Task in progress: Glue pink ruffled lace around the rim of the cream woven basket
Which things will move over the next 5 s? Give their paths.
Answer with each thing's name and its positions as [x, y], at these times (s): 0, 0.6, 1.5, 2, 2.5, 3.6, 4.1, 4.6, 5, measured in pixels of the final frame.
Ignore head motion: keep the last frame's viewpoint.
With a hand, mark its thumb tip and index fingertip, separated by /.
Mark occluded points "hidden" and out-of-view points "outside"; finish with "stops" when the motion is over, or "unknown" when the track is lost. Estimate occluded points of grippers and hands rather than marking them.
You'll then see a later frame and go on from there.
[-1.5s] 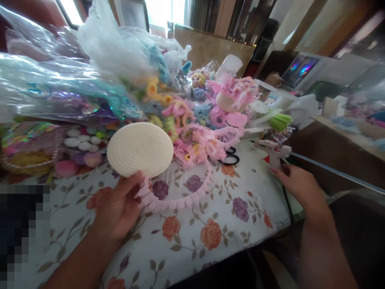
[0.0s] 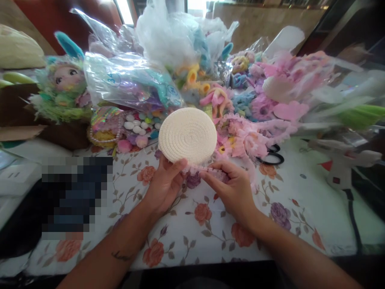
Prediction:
cream woven basket: [188, 136] [190, 138] [194, 140] [193, 140] [190, 143] [189, 142] [190, 143] [192, 144] [193, 144]
left hand: [187, 159]/[178, 142] [190, 160]/[180, 143] [191, 162]/[182, 142] [200, 173]/[182, 139] stops
right hand: [202, 171]/[207, 175] [203, 167]/[213, 172] [205, 169]/[213, 175] [205, 170]/[210, 175] [202, 171]/[207, 176] [202, 170]/[207, 175] [201, 170]/[210, 175] [199, 171]/[218, 160] [198, 174]/[212, 179]

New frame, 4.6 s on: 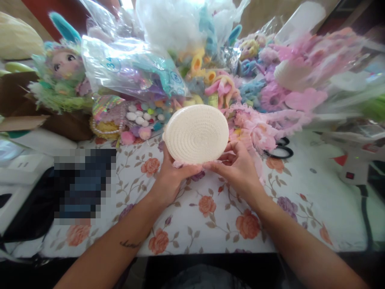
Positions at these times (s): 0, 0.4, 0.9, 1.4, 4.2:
cream woven basket: [197, 135] [198, 135] [200, 136] [218, 135] hidden
pink ruffled lace: [203, 165] [204, 165] [204, 168] [210, 168] [213, 175]
left hand: [204, 165]/[178, 131] [203, 165]/[178, 129] [204, 167]/[181, 131] [204, 162]/[196, 144] [207, 158]/[204, 161]
right hand: [204, 163]/[223, 153] [203, 166]/[217, 172] [204, 167]/[216, 135] [210, 161]/[227, 124] unknown

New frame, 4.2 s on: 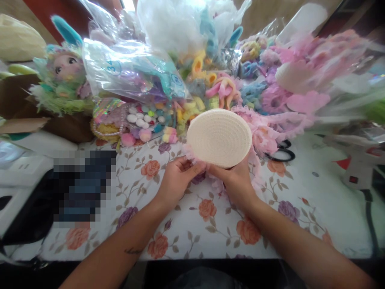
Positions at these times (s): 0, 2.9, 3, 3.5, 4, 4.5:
pink ruffled lace: [214, 178] [224, 162] [224, 163] [230, 167] [222, 173] [223, 165]
left hand: [208, 161]/[205, 164] [184, 149]/[189, 154] [187, 150]/[192, 157] [172, 130]/[174, 130] [166, 134]/[170, 145] [154, 135]/[155, 131]

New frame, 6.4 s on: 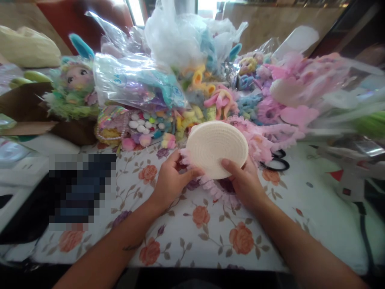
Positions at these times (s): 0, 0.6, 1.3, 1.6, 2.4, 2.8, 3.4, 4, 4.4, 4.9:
cream woven basket: [217, 149] [213, 152] [213, 153] [216, 150] [210, 156] [209, 156] [210, 159] [217, 150] stops
pink ruffled lace: [214, 188] [211, 191] [210, 191] [213, 190] [210, 194] [211, 196] [211, 196] [213, 190] stops
left hand: [204, 170]/[195, 157] [191, 159]/[188, 165] [179, 147]/[179, 147] [146, 135]/[148, 138] [187, 156]/[177, 168] [184, 158]/[171, 173] [185, 159]/[175, 171] [200, 165]/[194, 176] [197, 166]/[189, 179] [199, 165]/[197, 173]
right hand: [223, 159]/[227, 148] [217, 162]/[223, 144] [218, 162]/[223, 148] [221, 160]/[225, 148] [216, 164]/[221, 149] [213, 168]/[221, 148] [215, 167]/[219, 148] [220, 161]/[226, 145] [215, 164]/[221, 144] [217, 161]/[220, 144]

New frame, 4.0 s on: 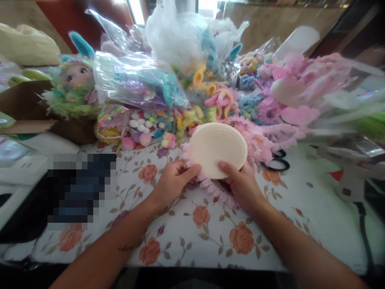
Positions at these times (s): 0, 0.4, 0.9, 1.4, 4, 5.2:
cream woven basket: [218, 150] [216, 151] [218, 150] [227, 143] [185, 135] [187, 134]
pink ruffled lace: [214, 189] [212, 189] [213, 188] [215, 180] [194, 194] [187, 192]
white hot glue gun: [354, 173] [354, 173] [354, 173] [354, 173] hidden [235, 190]
left hand: [201, 165]/[195, 176] [197, 166]/[189, 178] [200, 164]/[197, 173] [201, 161]/[200, 154] [178, 150]/[177, 154] [180, 147]/[177, 159]
right hand: [220, 161]/[226, 145] [216, 164]/[221, 143] [217, 161]/[220, 144] [224, 154]/[222, 140] unknown

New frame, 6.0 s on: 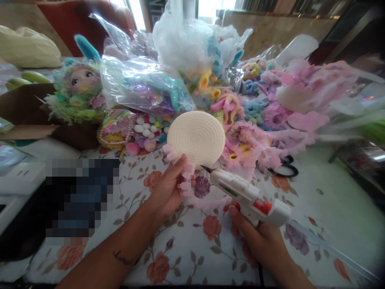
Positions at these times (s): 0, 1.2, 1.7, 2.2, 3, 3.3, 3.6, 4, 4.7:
cream woven basket: [196, 140] [195, 139] [194, 139] [194, 139] [187, 137] [187, 138] [187, 138] [188, 138] [198, 138]
pink ruffled lace: [199, 202] [197, 201] [198, 201] [199, 200] [197, 196] [200, 199] [202, 200] [206, 204] [203, 189]
white hot glue gun: [250, 198] [249, 199] [256, 196] [252, 197] [263, 195] outside outside [382, 176] outside
left hand: [189, 154]/[188, 162] [187, 153]/[189, 160] [186, 153]/[187, 158] [184, 154]/[187, 158] [181, 155]/[184, 157] unknown
right hand: [229, 207]/[236, 225] [230, 207]/[238, 226] [232, 203]/[242, 226] [230, 205]/[241, 227] [239, 199]/[238, 206] [339, 187]/[331, 191] [355, 182]/[359, 189] [355, 188]/[362, 200] [199, 202]/[203, 187]

